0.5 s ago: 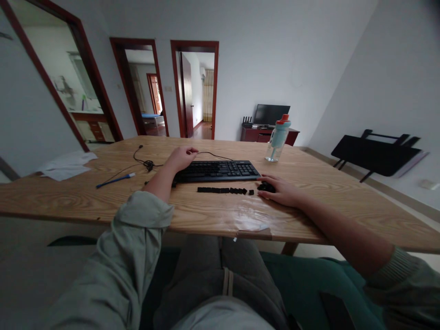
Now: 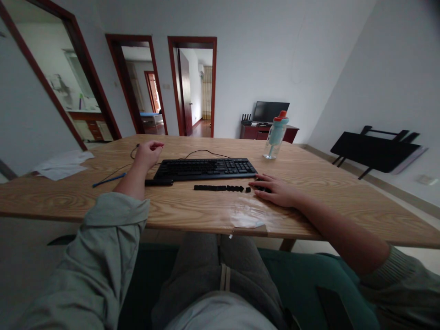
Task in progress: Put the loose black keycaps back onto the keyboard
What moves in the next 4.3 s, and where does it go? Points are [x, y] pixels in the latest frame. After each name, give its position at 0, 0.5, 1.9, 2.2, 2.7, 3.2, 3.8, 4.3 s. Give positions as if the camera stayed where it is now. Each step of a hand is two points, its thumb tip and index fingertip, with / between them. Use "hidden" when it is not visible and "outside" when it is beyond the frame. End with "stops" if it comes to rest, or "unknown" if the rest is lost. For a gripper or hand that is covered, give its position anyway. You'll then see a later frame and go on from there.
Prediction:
left hand: [162, 148]/[164, 146] [168, 152]/[170, 150] [190, 155]/[191, 153] [176, 151]/[177, 149] [182, 156]/[184, 155] stops
right hand: [256, 193]/[249, 184] [259, 192]/[255, 190] [245, 188]/[242, 188] [244, 190]/[243, 190] [245, 189]/[242, 189] [251, 192]/[247, 190] [244, 189]/[239, 184] [239, 192]/[237, 187]

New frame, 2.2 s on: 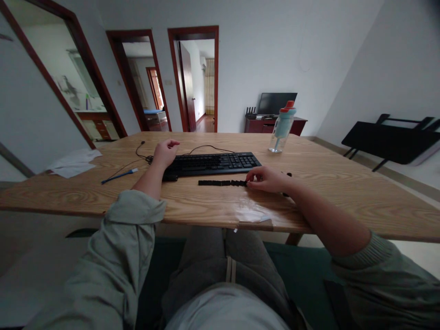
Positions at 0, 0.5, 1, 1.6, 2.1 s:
left hand: [179, 147]/[180, 145] [185, 152]/[187, 151] stops

